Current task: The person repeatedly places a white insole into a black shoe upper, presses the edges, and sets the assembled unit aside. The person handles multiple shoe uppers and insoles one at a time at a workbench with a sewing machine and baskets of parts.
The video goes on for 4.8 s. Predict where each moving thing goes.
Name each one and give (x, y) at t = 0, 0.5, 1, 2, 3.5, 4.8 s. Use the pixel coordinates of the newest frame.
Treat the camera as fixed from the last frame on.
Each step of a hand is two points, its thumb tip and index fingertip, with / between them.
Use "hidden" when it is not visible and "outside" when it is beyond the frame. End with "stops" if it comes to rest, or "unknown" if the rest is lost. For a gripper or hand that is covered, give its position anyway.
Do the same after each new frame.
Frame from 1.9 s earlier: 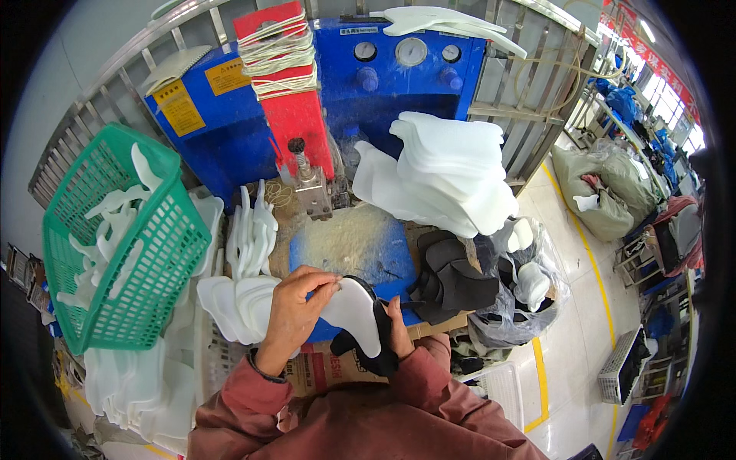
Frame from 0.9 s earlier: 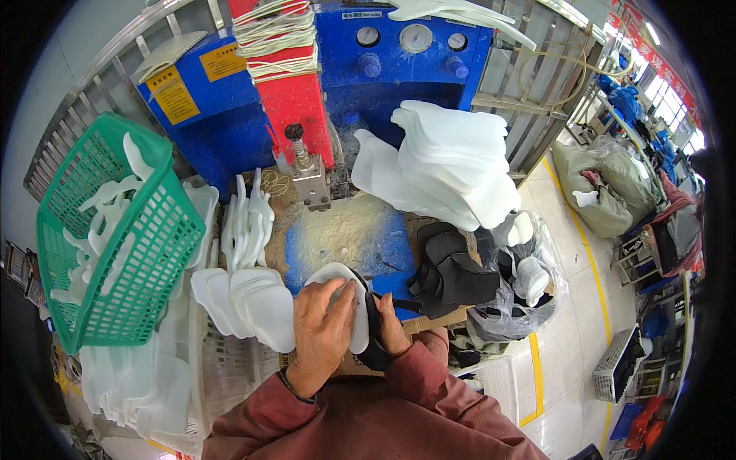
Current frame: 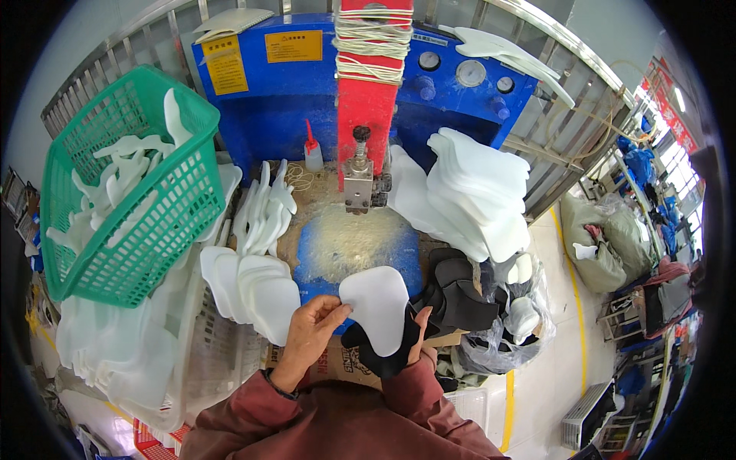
white foam insole: (377, 306) (376, 306) (351, 294) (364, 280) hidden hidden
black shoe upper: (384, 356) (387, 357) (360, 340) (364, 326) hidden hidden
left hand: (345, 309)/(341, 308) (343, 304)/(336, 305) (321, 290)/(320, 293) (371, 295)/(358, 249) (415, 399)/(425, 386) (399, 384)/(406, 364)
right hand: (431, 303)/(379, 286) (430, 304)/(373, 294) (375, 300)/(366, 289) (370, 307)/(354, 277) (458, 344)/(465, 321) (485, 305)/(484, 291)

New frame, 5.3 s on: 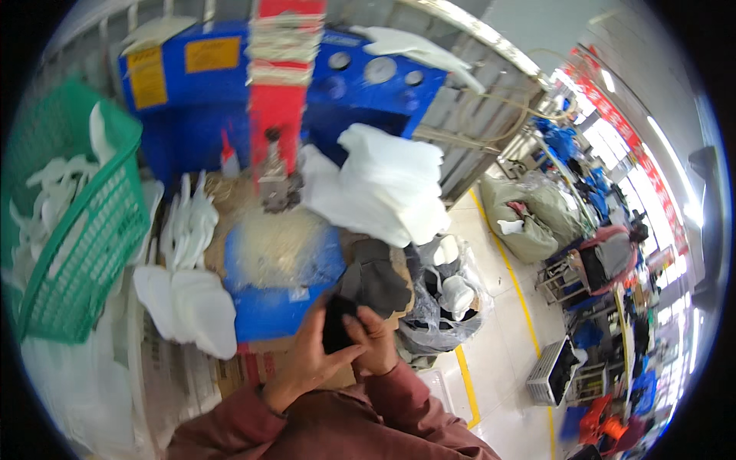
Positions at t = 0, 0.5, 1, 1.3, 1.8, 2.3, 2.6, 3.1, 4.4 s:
black shoe upper: (339, 323) (295, 313) (288, 309) (273, 302) (289, 305) (293, 258) (293, 244) (297, 232) (287, 268)
left hand: (355, 347)/(328, 306) (258, 317)/(259, 313) (264, 312)/(264, 299) (293, 330)/(290, 319) (314, 340)/(317, 331) (308, 313)/(311, 297) (304, 296)/(311, 284) (307, 282)/(313, 267) (305, 330)/(311, 310)
right hand: (342, 321)/(339, 318) (319, 314)/(310, 306) (317, 318)/(299, 310) (308, 311)/(287, 324) (337, 298)/(286, 297) (340, 251)/(291, 240) (340, 229)/(296, 208) (336, 212)/(289, 200) (323, 248)/(273, 248)

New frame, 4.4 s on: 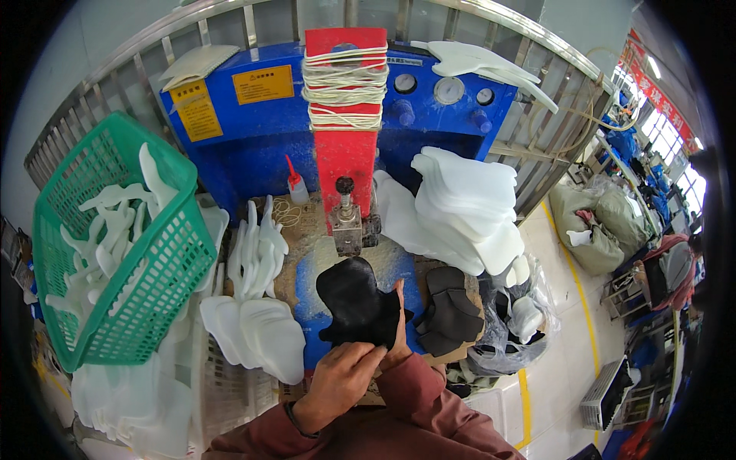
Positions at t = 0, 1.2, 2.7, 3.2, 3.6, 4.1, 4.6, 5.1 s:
black shoe upper: (360, 305) (392, 291) (347, 278) (378, 284) (351, 280) (348, 279) (372, 297) (374, 317)
left hand: (374, 365)/(383, 347) (378, 360)/(382, 341) (359, 371)/(366, 357) (296, 348)/(296, 334) (280, 341)/(278, 322) (280, 332)/(280, 321) (278, 327)/(280, 321) (280, 326)/(280, 321)
right hand: (397, 281)/(346, 280) (419, 261)/(370, 252) (379, 242)/(340, 235) (416, 251)/(365, 246) (392, 240)/(343, 231) (389, 236)/(343, 231) (415, 268)/(367, 259) (413, 287)/(360, 288)

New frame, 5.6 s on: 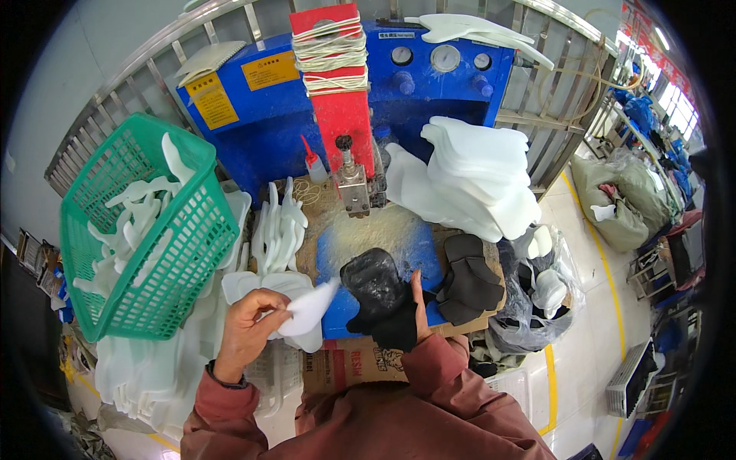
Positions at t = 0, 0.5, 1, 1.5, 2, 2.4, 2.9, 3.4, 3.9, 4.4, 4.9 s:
black shoe upper: (381, 298) (396, 331) (394, 331) (389, 330) (391, 334) (381, 327) (411, 340) (412, 343) (389, 339) (381, 333) (389, 337)
white foam insole: (309, 308) (378, 312) (373, 311) (368, 314) (367, 306) (359, 285) (384, 300) (387, 303) (377, 301) (382, 299) (410, 290)
left hand: (291, 319)/(285, 311) (356, 290)/(350, 286) (351, 286)/(344, 282) (350, 285)/(348, 274) (368, 307)/(372, 289) (374, 313)/(379, 287) (357, 308)/(353, 301) (362, 307)/(358, 310) (342, 299)/(344, 304) (327, 296)/(327, 290) (394, 301)/(382, 258)
right hand: (413, 270)/(366, 269) (409, 289)/(364, 294) (403, 292)/(364, 294) (397, 299)/(362, 298) (391, 305)/(367, 297) (380, 316)/(368, 295) (432, 290)/(391, 281) (439, 296)/(392, 287) (409, 289)/(376, 292) (401, 290)/(369, 292) (390, 305)/(369, 288)

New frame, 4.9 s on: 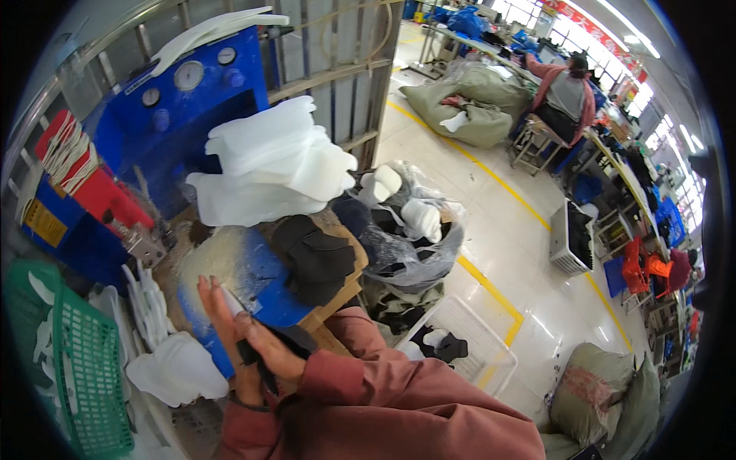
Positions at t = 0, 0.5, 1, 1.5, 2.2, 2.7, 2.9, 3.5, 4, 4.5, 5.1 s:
black shoe upper: (262, 351) (294, 335) (476, 354) (470, 342) hidden hidden hidden hidden hidden hidden hidden
white foam insole: (233, 305) (266, 296) (459, 344) (447, 340) hidden hidden hidden hidden hidden hidden hidden
black shoe upper: (316, 259) (316, 259) (316, 259) (316, 259) (316, 259) (311, 234) (297, 242) (249, 332) (233, 325) (222, 311) (205, 291)
left hand: (238, 319)/(212, 287) (329, 361)/(283, 312) (364, 368)/(363, 346) (358, 362)/(356, 347) (345, 362)/(346, 350) (327, 353)/(323, 336) (308, 338)/(274, 308) (224, 337)/(226, 335) (239, 363)/(246, 332) (253, 352)/(248, 328) (249, 333)/(244, 315)
right hand: (243, 323)/(227, 316) (298, 329)/(288, 303) (478, 328)/(463, 335) (461, 348)/(466, 347) (338, 270)/(327, 255) (341, 224)/(335, 216) (338, 236)/(331, 227) (299, 307)/(292, 304) (264, 326)/(249, 323) (273, 281)/(227, 301) (254, 248)/(209, 263)

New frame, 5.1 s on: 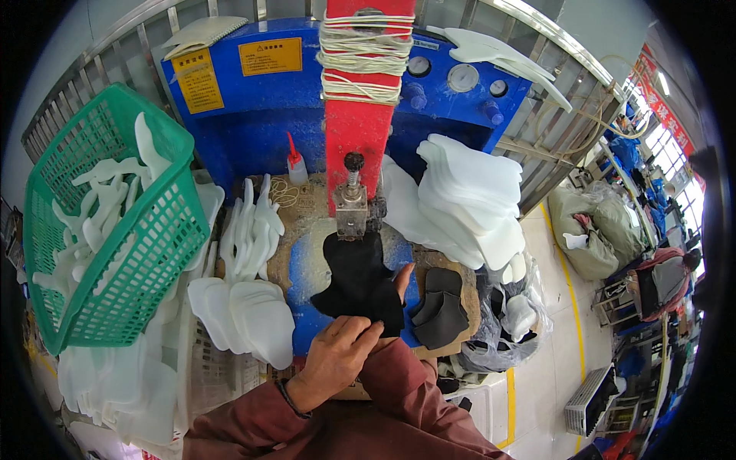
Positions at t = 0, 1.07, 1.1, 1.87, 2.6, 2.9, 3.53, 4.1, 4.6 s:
black shoe upper: (360, 284) (364, 260) (362, 259) (341, 285) (359, 295) (360, 295) (379, 290) (389, 278) (367, 266)
left hand: (368, 342)/(378, 325) (369, 307)/(376, 289) (367, 307)/(374, 288) (349, 349)/(360, 331) (364, 357)/(376, 343) (365, 359)/(377, 344) (377, 356)/(388, 338) (378, 342)/(392, 325) (361, 319)/(374, 305)
right hand: (409, 265)/(358, 249) (414, 231)/(367, 213) (410, 230)/(363, 213) (377, 262)/(327, 260) (394, 273)/(341, 270) (397, 275)/(344, 273) (426, 270)/(375, 255) (435, 259)/(386, 241) (412, 238)/(361, 223)

